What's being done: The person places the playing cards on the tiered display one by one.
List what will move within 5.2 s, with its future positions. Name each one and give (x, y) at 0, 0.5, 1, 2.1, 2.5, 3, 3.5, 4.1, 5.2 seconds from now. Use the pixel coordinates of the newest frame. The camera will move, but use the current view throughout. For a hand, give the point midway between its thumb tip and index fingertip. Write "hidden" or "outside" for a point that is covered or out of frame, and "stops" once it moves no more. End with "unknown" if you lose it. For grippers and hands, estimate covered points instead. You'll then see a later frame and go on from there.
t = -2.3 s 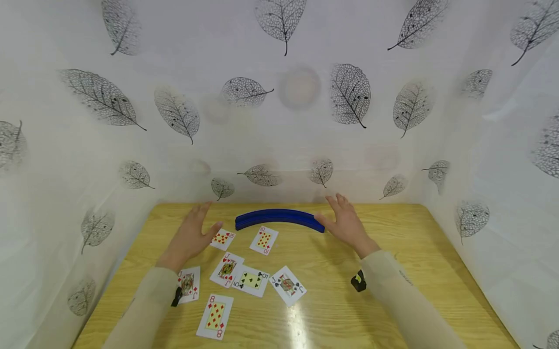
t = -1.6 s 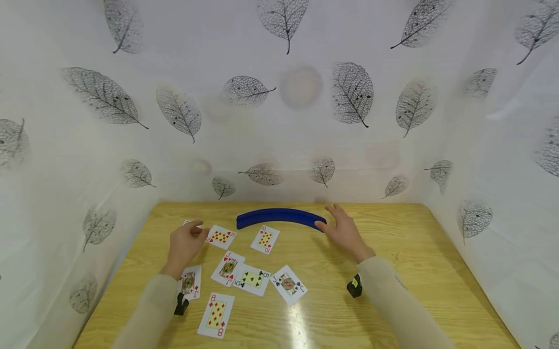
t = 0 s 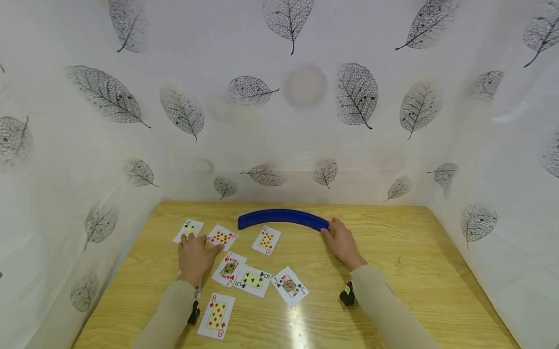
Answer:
ten of hearts playing card: (222, 238) (222, 238) (222, 238) (220, 238) (219, 238) (219, 238) (222, 240) (224, 232) (258, 215)
left hand: (212, 241) (212, 241) (212, 242) (213, 242) (211, 241) (211, 242) (212, 239) (215, 230) (250, 215)

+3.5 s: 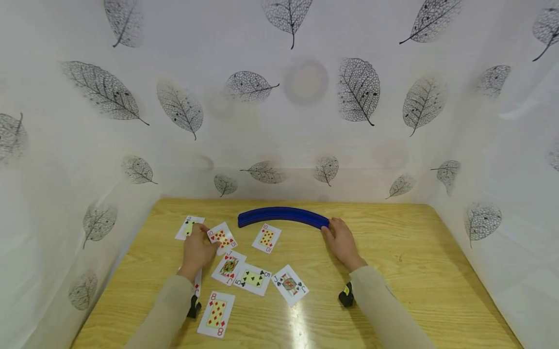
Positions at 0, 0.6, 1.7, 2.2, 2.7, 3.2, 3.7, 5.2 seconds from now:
ten of hearts playing card: (222, 238) (223, 230) (257, 214) (276, 209) (290, 205) (302, 204) (311, 205) (320, 209)
left hand: (211, 237) (214, 228) (250, 213) (268, 207) (283, 202) (295, 201) (305, 202) (314, 206)

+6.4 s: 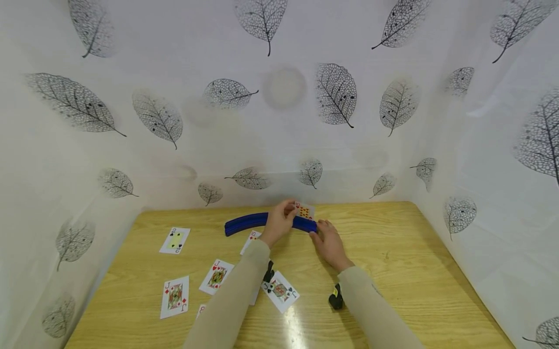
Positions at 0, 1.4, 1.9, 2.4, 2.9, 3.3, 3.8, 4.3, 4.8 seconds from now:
ten of diamonds playing card: (251, 241) (251, 241) (251, 241) (254, 248) (256, 251) (254, 253) (252, 256) (253, 256) (253, 251)
left hand: (296, 206) (254, 235) (252, 240) (256, 244) (256, 246) (256, 249) (256, 249) (257, 248) (255, 240)

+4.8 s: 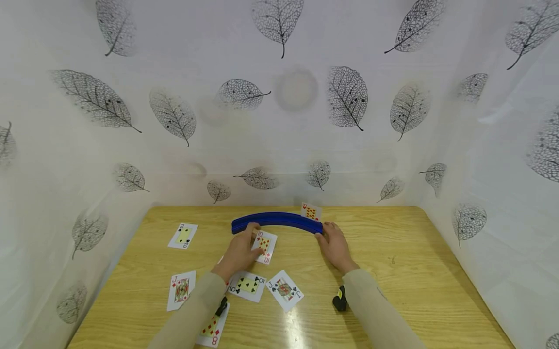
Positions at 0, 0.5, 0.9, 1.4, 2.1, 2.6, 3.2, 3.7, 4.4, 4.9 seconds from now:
ten of diamonds playing card: (264, 246) (268, 242) (271, 238) (286, 231) (296, 225) (303, 222) (305, 220) stops
left hand: (262, 238) (263, 234) (265, 232) (280, 227) (289, 220) (295, 217) (299, 216) stops

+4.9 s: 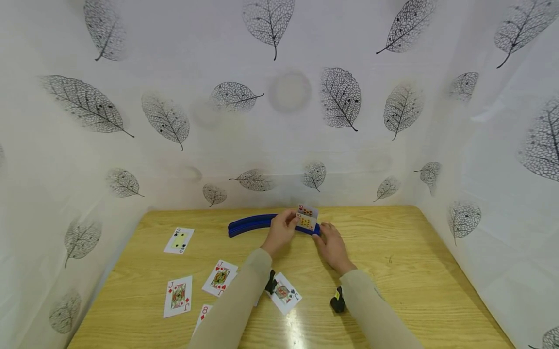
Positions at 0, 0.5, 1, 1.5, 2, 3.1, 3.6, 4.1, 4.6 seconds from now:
left hand: (299, 218) (299, 218) (298, 218) (295, 217) (283, 221) (224, 242) (195, 264) (178, 287) (171, 295)

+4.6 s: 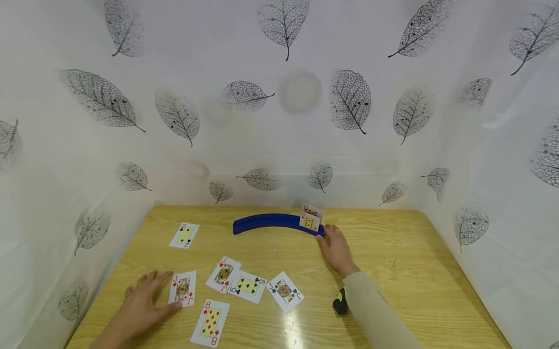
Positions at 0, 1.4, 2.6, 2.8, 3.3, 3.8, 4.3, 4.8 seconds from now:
jack of diamonds playing card: (183, 290) (183, 290) (182, 289) (182, 289) (182, 289) (183, 285) (184, 274) (199, 259)
left hand: (176, 289) (178, 291) (178, 292) (177, 290) (176, 289) (177, 283) (172, 273) (189, 257)

